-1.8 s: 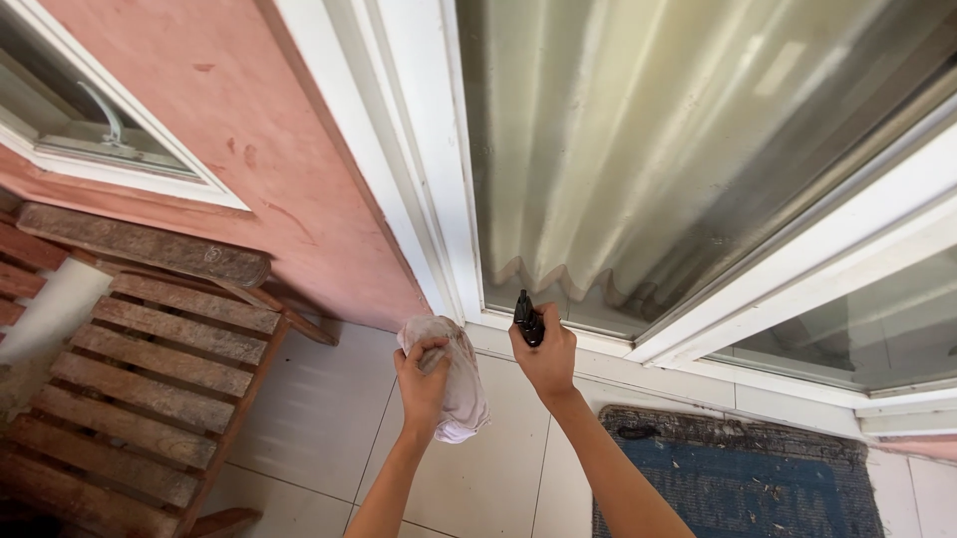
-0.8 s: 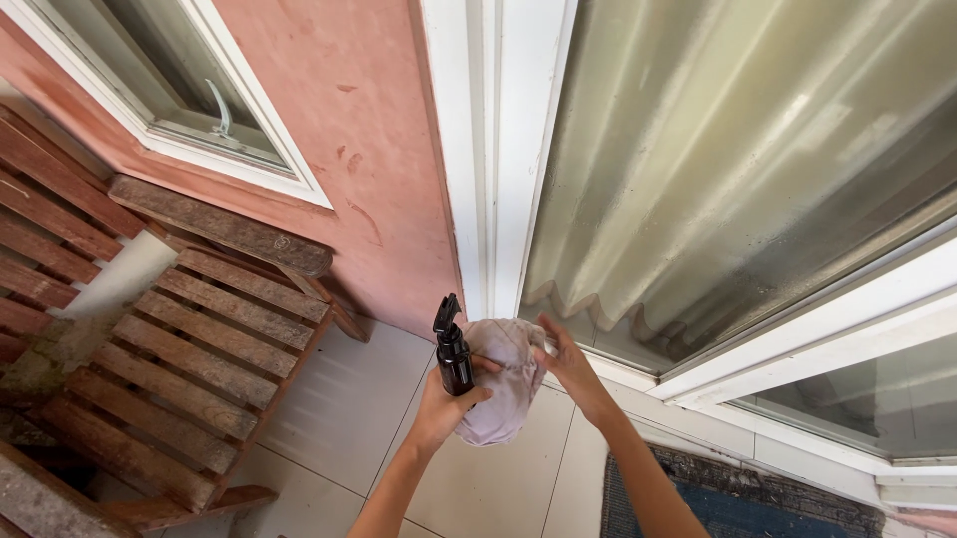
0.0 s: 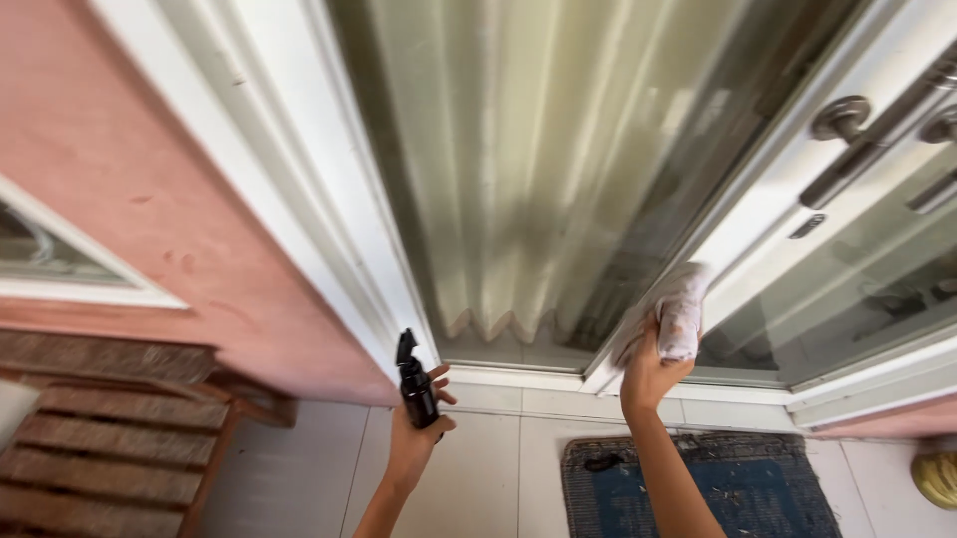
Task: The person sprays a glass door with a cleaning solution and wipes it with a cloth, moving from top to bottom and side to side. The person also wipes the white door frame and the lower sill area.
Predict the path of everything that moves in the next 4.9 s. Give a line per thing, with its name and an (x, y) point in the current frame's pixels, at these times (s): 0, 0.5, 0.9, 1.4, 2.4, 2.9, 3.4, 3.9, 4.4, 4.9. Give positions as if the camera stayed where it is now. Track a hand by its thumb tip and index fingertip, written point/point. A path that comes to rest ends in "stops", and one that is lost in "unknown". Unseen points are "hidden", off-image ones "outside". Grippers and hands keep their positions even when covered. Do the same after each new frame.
dark spray bottle: (416, 386) (421, 372) (404, 381) (381, 385) (375, 339) (397, 338) (425, 333) (413, 348) (387, 362) (358, 379)
pale lilac cloth: (680, 311) (694, 222) (675, 253) (510, 226) (468, 243) (627, 264) (650, 259) (656, 276) (529, 272) (470, 259)
left hand: (450, 430)/(445, 370) (457, 409)/(457, 375) (441, 412)/(440, 393) (419, 405)/(416, 391) (414, 362)/(416, 347) (434, 364)/(433, 351) (461, 361)/(462, 348) (447, 372)/(447, 361) (423, 384)/(420, 374) (396, 398)/(393, 390)
right hand: (649, 318)/(666, 321) (618, 221)/(686, 186) (607, 241)/(670, 222) (439, 229)/(491, 191) (448, 241)/(405, 243) (572, 290)/(564, 261) (584, 279)/(609, 247) (614, 270)/(666, 266) (463, 279)/(487, 251) (436, 276)/(414, 262)

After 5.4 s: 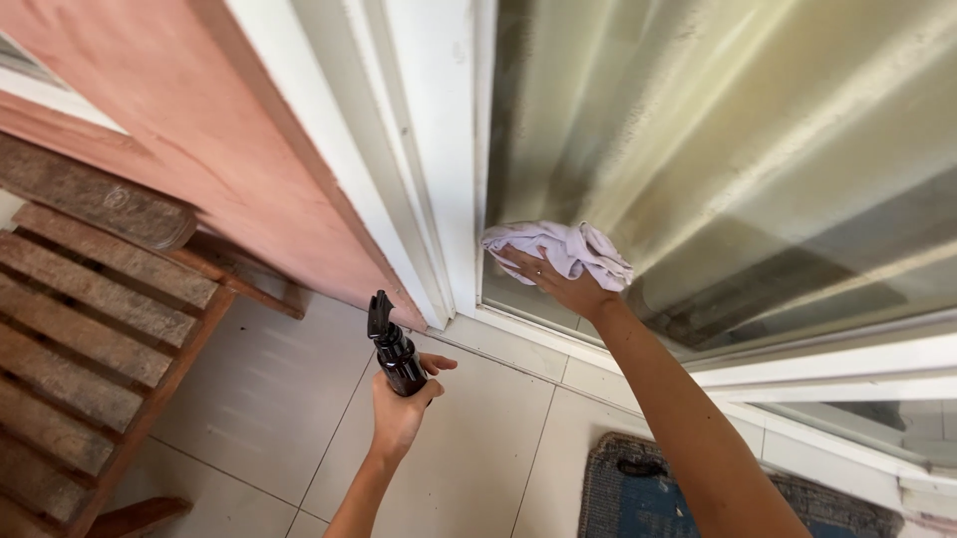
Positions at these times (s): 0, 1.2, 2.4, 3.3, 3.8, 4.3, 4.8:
dark spray bottle: (395, 353) (439, 339) (360, 251) hidden hidden hidden hidden
pale lilac cloth: (558, 253) (925, 274) hidden hidden hidden hidden hidden
left hand: (434, 391)/(434, 381) (475, 386)/(479, 374) (428, 326)/(432, 311) unknown
right hand: (564, 253)/(506, 255) (828, 269)/(795, 283) unknown

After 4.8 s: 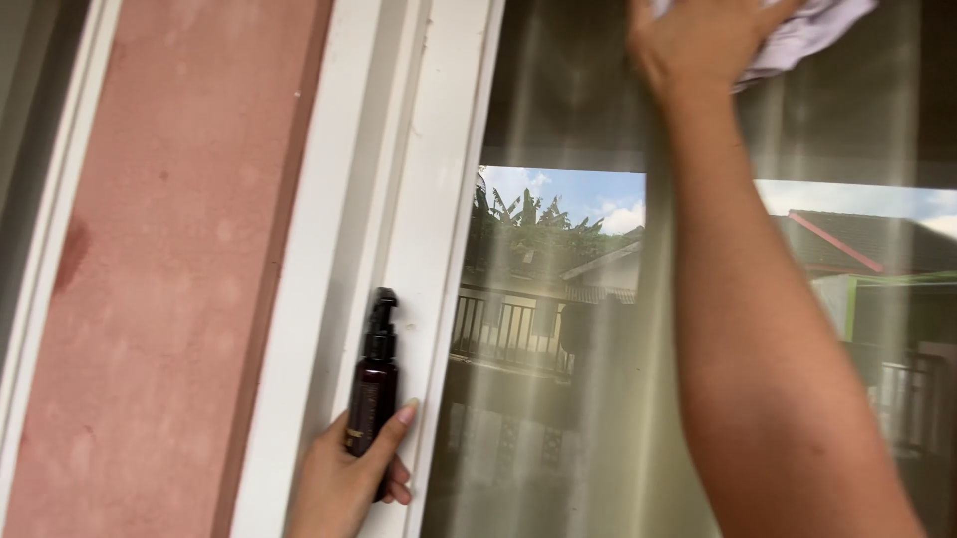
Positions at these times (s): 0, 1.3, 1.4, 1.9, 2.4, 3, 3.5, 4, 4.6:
dark spray bottle: (374, 396) (373, 405) (368, 409) (373, 420) (387, 430) (399, 450) outside outside outside
pale lilac cloth: hidden (524, 385) (527, 410) outside outside outside outside outside outside
left hand: (408, 413)/(397, 451) (405, 438)/(393, 466) (400, 438)/(389, 465) (404, 447)/(393, 466) (422, 457)/(407, 476) (438, 476)/(419, 492) outside outside outside

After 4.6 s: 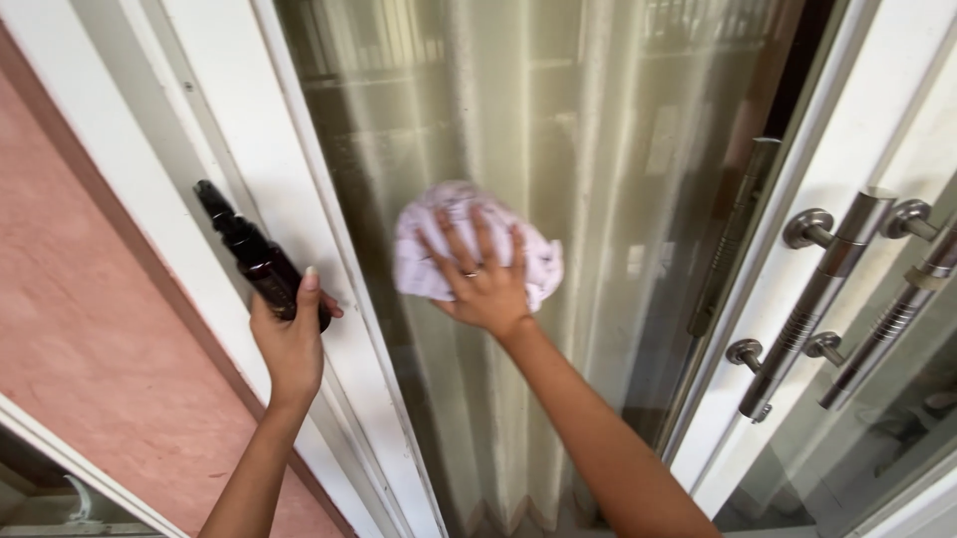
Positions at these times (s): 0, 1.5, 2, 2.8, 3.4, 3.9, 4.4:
dark spray bottle: (265, 266) (303, 340) (294, 372) (293, 379) (310, 423) (353, 484) outside
pale lilac cloth: (476, 250) (477, 314) (419, 337) (652, 344) (635, 409) (623, 452) (616, 464)
left hand: (311, 269)/(306, 284) (342, 344)/(332, 354) (333, 377)/(327, 386) (328, 380)/(323, 391) (346, 420)/(339, 431) (388, 482)/(360, 479) (439, 533)/(416, 534)
right hand: (423, 282)/(421, 232) (426, 326)/(449, 287) (380, 362)/(374, 330) (596, 375)/(634, 326) (605, 427)/(608, 401) (639, 454)/(606, 452) (628, 494)/(590, 478)

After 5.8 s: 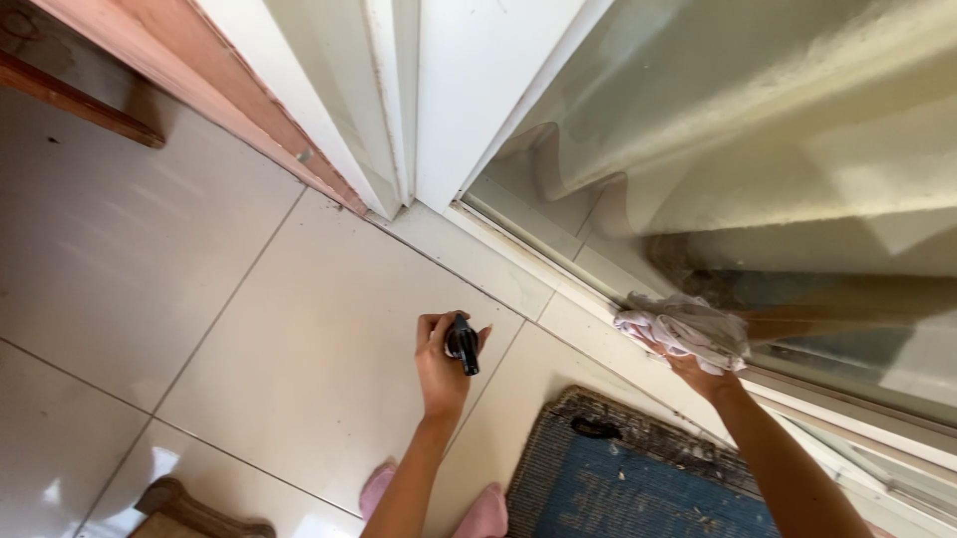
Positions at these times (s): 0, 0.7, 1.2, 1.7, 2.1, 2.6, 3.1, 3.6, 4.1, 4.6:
dark spray bottle: (462, 342) (434, 338) (405, 336) (428, 291) (459, 191) (460, 172) (435, 242) (447, 256) (551, 265) (607, 266)
pale lilac cloth: (685, 330) (592, 270) (538, 220) (574, 190) outside hidden (626, 179) (598, 228) outside (679, 273)
left hand: (490, 330)/(466, 319) (460, 321)/(437, 311) (433, 320)/(408, 311) (470, 283)/(429, 262) (545, 205)/(464, 154) (567, 195)/(472, 160) (491, 247)/(455, 226) (499, 257)/(469, 238) (607, 273)/(575, 252) (665, 280)/(633, 257)
right hand: (696, 330)/(650, 290) (596, 249)/(559, 241) (568, 233)/(523, 219) (601, 213)/(517, 195) (840, 139)/(834, 13) unknown

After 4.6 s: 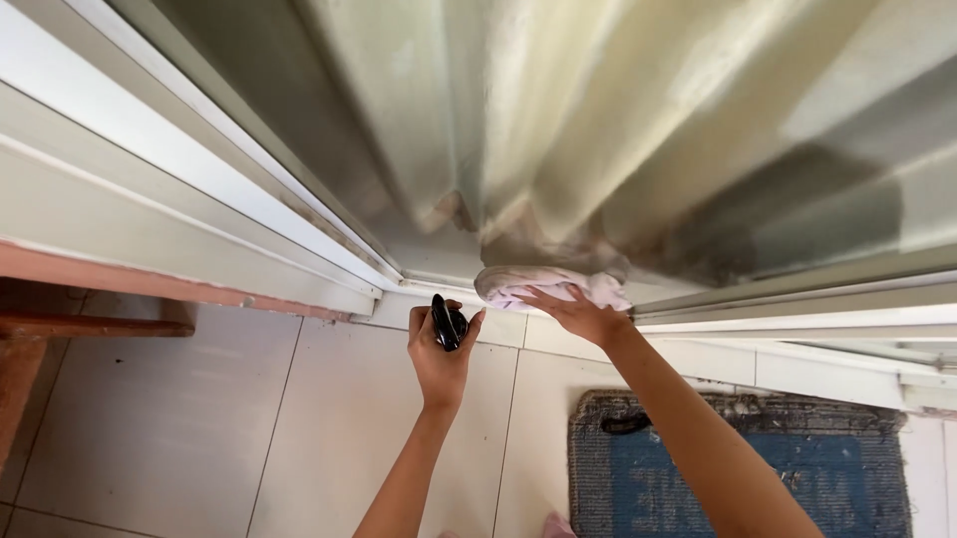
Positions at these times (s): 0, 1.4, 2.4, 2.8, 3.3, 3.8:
dark spray bottle: (447, 323) (499, 308) (496, 333) (502, 328) (501, 323) (524, 323)
pale lilac cloth: (552, 288) (660, 285) (685, 287) (776, 263) (799, 230) (653, 308)
left hand: (485, 314)/(460, 310) (535, 308)/(510, 305) (532, 332)/(505, 327) (543, 329)/(516, 323) (544, 326)/(519, 320) (557, 324)/(536, 317)
right hand: (558, 308)/(526, 291) (660, 297)/(622, 289) (676, 309)/(658, 298) (734, 288)/(719, 279) (749, 248)/(741, 241) (633, 304)/(628, 304)

